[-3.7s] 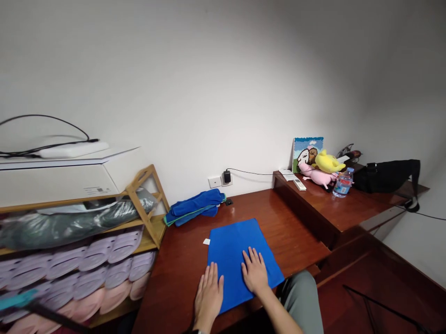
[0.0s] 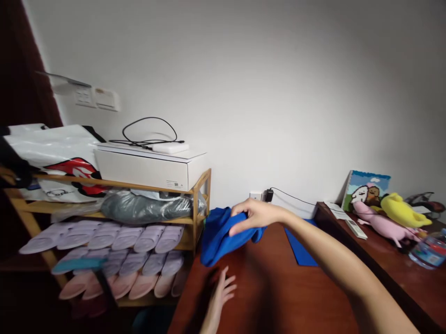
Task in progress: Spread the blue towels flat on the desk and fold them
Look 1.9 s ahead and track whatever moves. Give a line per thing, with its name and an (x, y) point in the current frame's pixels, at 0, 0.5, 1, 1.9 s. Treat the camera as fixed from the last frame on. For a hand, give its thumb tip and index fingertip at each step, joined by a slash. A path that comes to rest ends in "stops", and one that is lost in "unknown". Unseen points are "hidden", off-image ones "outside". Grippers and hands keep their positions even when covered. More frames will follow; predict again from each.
blue towel with white tag: (226, 235) (325, 287) outside (261, 313)
right hand: (228, 232)/(235, 224) (310, 241)/(298, 245) (344, 172)/(335, 185) (353, 320)/(349, 308)

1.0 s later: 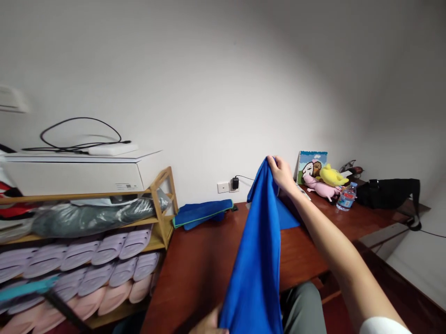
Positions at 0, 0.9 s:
blue towel with white tag: (259, 260) (227, 277)
left hand: (227, 322)/(231, 295) (195, 314)/(193, 323)
right hand: (268, 153)/(268, 164) (300, 260)/(299, 254)

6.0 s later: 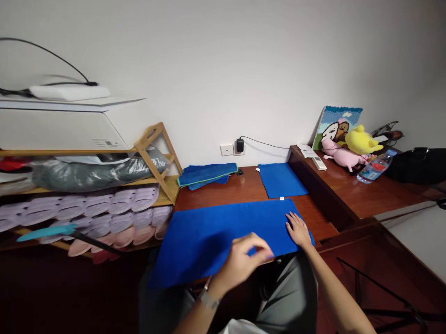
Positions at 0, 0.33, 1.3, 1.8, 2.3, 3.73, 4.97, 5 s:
left hand: (253, 239)/(254, 243) (183, 220)/(182, 225) (183, 225)/(184, 215) (187, 224)/(186, 214) (188, 225)/(187, 214) (188, 233)/(187, 221) unknown
right hand: (287, 222)/(285, 214) (284, 220)/(282, 212) (263, 202)/(265, 196) (262, 205)/(260, 197) (284, 204)/(285, 197) (273, 216)/(271, 208) (283, 202)/(283, 196) (284, 202)/(284, 196)

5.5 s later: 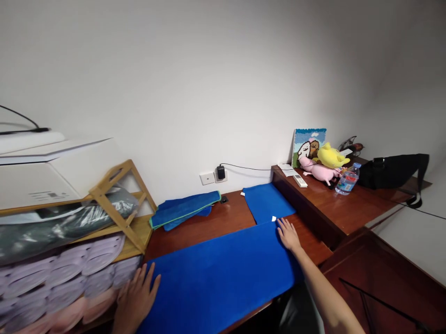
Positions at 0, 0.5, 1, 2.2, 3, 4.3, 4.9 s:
blue towel with white tag: (224, 276) (224, 276) (224, 276) (224, 276) (224, 276) (224, 276) (224, 266)
left hand: (158, 281)/(158, 265) outside/(154, 320) (137, 328)/(139, 308) (190, 267)/(187, 253) (157, 300)/(157, 283) (146, 306)/(150, 295) (305, 279)/(308, 263)
right hand: (278, 228)/(277, 220) (278, 257)/(276, 245) (287, 245)/(287, 235) (256, 237)/(257, 226) (286, 231)/(284, 223) (298, 240)/(294, 235) (279, 217)/(280, 219)

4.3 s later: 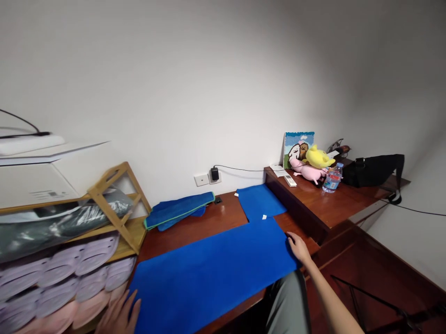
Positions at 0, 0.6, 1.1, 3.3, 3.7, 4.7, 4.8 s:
blue towel with white tag: (217, 271) (221, 260) (224, 267) (125, 299) (170, 292) (200, 286) (201, 276)
left hand: (140, 301)/(145, 292) (295, 274)/(297, 259) (299, 275)/(299, 269) outside (54, 322)/(70, 304) unknown
right hand: (289, 236)/(285, 233) (271, 216)/(272, 218) (272, 215)/(273, 219) (188, 226)/(191, 224) (237, 224)/(237, 217) (260, 236)/(258, 234) (249, 224)/(248, 223)

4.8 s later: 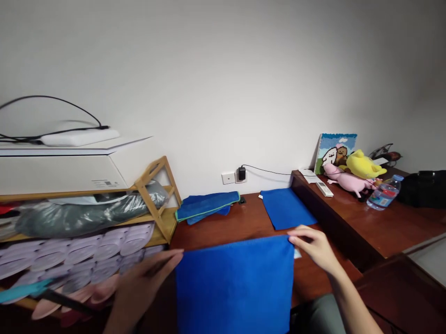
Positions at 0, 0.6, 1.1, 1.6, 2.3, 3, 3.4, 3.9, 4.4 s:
blue towel with white tag: (236, 288) (237, 268) stops
right hand: (289, 238)/(286, 236) (256, 220)/(254, 221) (253, 220)/(251, 217) (247, 226)/(248, 217) (235, 238)/(236, 228) (237, 256)/(236, 244) (255, 253)/(257, 241) (258, 265)/(259, 251) (242, 283)/(243, 265)

